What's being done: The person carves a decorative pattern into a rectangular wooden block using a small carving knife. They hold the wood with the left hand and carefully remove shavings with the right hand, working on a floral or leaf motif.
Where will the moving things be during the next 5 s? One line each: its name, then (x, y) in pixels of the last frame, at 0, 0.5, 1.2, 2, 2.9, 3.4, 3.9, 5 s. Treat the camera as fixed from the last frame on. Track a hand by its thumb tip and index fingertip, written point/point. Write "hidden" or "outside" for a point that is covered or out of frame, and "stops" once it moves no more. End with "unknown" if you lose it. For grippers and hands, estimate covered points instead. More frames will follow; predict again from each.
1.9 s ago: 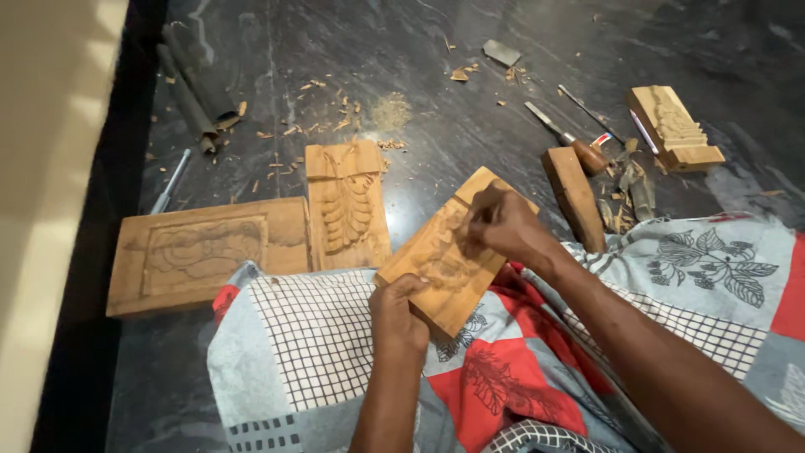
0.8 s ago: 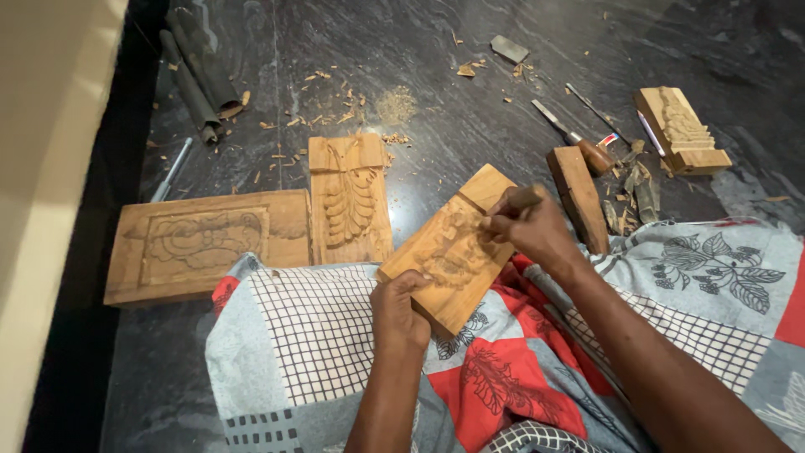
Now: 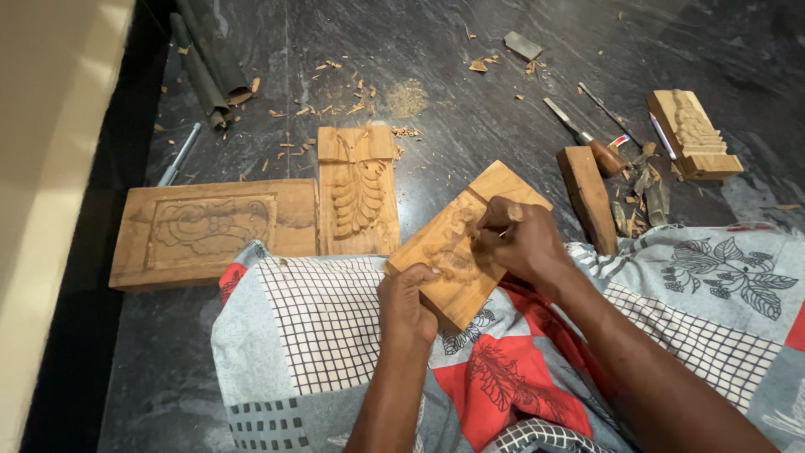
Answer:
small carving knife: (501, 220) (513, 220) (581, 224) (546, 222) (532, 254) (545, 240) (542, 238) (551, 214)
right hand: (479, 235)/(486, 231) (489, 246)/(494, 244) (557, 223)/(557, 222) (522, 226)/(518, 231) (513, 239)/(510, 252) (523, 234)/(521, 233) (520, 234)/(517, 229) (529, 217)/(522, 220)

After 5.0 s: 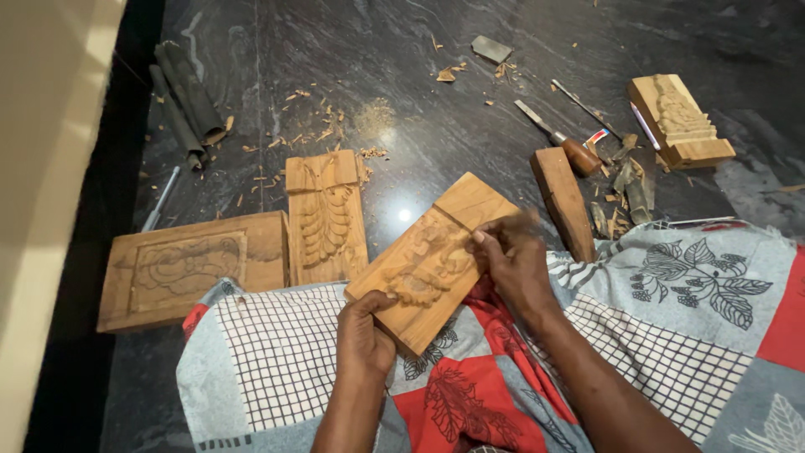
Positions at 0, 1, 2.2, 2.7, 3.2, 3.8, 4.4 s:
small carving knife: (503, 226) (474, 251) (481, 218) (508, 209) (482, 218) (470, 239) (495, 229)
left hand: (390, 297)/(386, 282) (402, 300)/(402, 281) (407, 302)/(404, 285) (404, 304)/(402, 283) (407, 305)/(409, 284) (403, 302)/(400, 284) (400, 297)/(396, 284)
right hand: (480, 232)/(476, 235) (461, 250)/(472, 247) (473, 232)/(486, 227) (485, 222)/(486, 227) (469, 230)/(481, 227) (455, 251)/(461, 246) (472, 234)/(479, 236)

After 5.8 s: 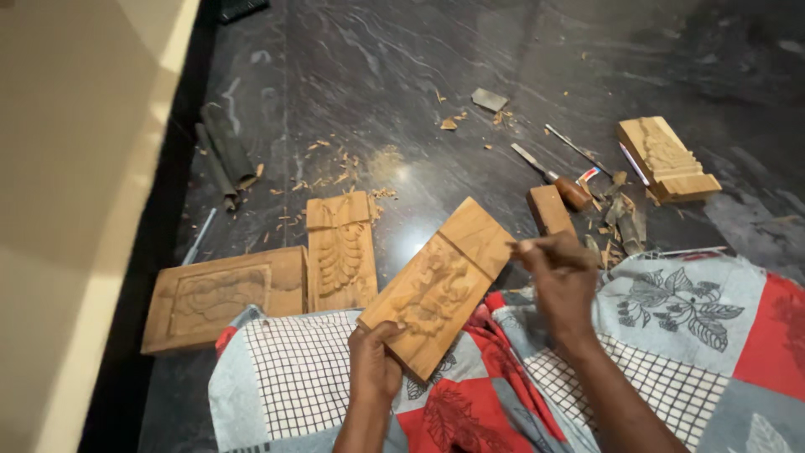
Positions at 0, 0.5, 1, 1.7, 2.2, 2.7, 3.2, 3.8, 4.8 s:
wooden block with floral relief carving: (438, 286) (427, 283) (439, 277) (451, 270) (464, 281) (453, 217) (423, 258) (412, 263) (380, 274)
small carving knife: (548, 250) (556, 257) (511, 265) (502, 262) (511, 275) (502, 295) (522, 253) (578, 238) (517, 243)
left hand: (399, 326)/(394, 303) (379, 315)/(379, 300) (397, 266)/(399, 258) (339, 349)/(348, 349) (384, 350)/(373, 347) (453, 257)/(409, 232) (379, 281)/(366, 257) (359, 292)/(346, 261) (290, 266)/(302, 249)
right hand: (522, 241)/(520, 243) (528, 258)/(534, 248) (490, 285)/(498, 254) (467, 267)/(469, 266) (482, 279)/(481, 282) (486, 278)/(499, 253) (495, 266)/(496, 241) (575, 217)/(546, 224) (508, 254)/(510, 223)

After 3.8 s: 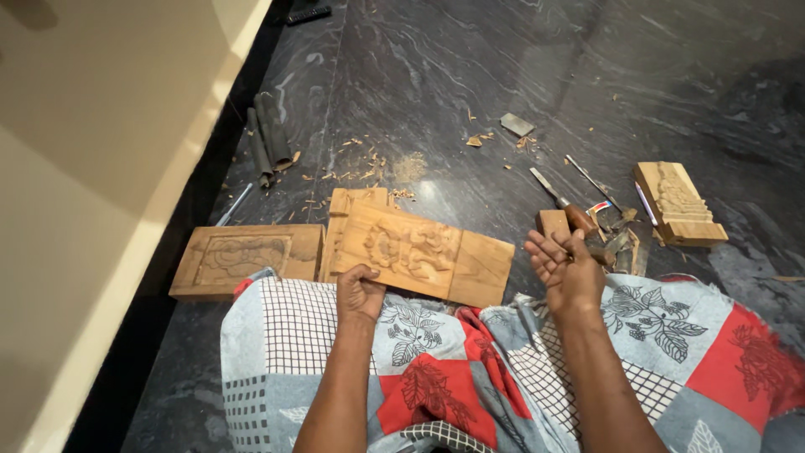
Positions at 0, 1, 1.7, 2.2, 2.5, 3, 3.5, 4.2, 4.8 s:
wooden block with floral relief carving: (425, 255) (394, 258) (405, 319) (390, 322) (382, 320) (371, 321) stops
small carving knife: (584, 253) (523, 248) (503, 291) (407, 335) (383, 335) (370, 332) (370, 328) (368, 329) (361, 330)
left hand: (374, 273)/(367, 245) (317, 237)/(330, 226) (316, 254)/(338, 246) (325, 286)/(318, 258) (325, 293)/(315, 258) (324, 294)/(309, 263) stops
right hand: (582, 232)/(555, 237) (513, 257)/(519, 230) (503, 280)/(488, 263) (418, 354)/(412, 326) (390, 352)/(380, 323) (388, 352)/(363, 325) (387, 342)/(368, 321) (398, 349)/(368, 324) (384, 344)/(358, 328)

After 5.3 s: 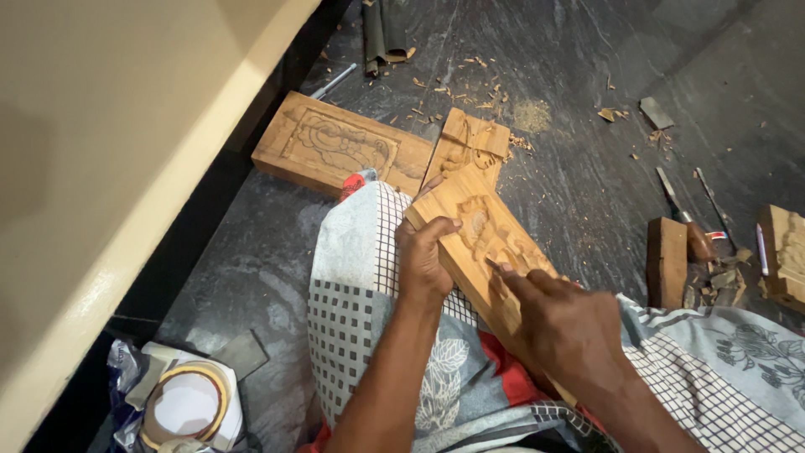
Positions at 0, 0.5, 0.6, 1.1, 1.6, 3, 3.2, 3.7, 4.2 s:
wooden block with floral relief carving: (497, 271) (497, 268) (496, 267) (495, 241) stops
small carving knife: (506, 274) (527, 283) (515, 291) (498, 275) (495, 261) (516, 254) (508, 259) (502, 256) (496, 257)
left hand: (455, 224)/(445, 180) (452, 231)/(439, 183) (448, 230)/(437, 182) (447, 228)/(408, 177) (448, 220)/(422, 177) stops
right hand: (527, 311)/(504, 275) (537, 299)/(526, 278) (529, 317)/(521, 289) (514, 311)/(500, 267) (510, 292)/(499, 260) (531, 277)/(522, 255) (528, 293)/(513, 261) (520, 289)/(504, 255) (514, 298)/(501, 263)

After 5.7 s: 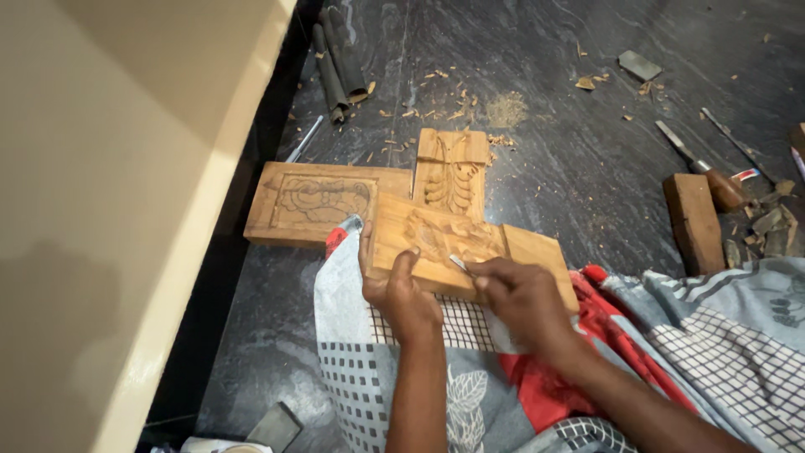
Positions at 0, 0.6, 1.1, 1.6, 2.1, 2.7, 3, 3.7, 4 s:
wooden block with floral relief carving: (468, 254) (471, 247) (474, 248) (475, 250) (467, 241) stops
small carving knife: (467, 268) (478, 275) (470, 264) (468, 264) (468, 261) (463, 254) (469, 259) (466, 249) (464, 250)
right hand: (481, 279)/(470, 268) (498, 291)/(485, 270) (492, 313)/(474, 270) (481, 312)/(474, 264) (486, 309)/(468, 262) (485, 297)/(465, 258) (490, 307)/(471, 268) (491, 297)/(470, 262) (489, 295)/(470, 263)

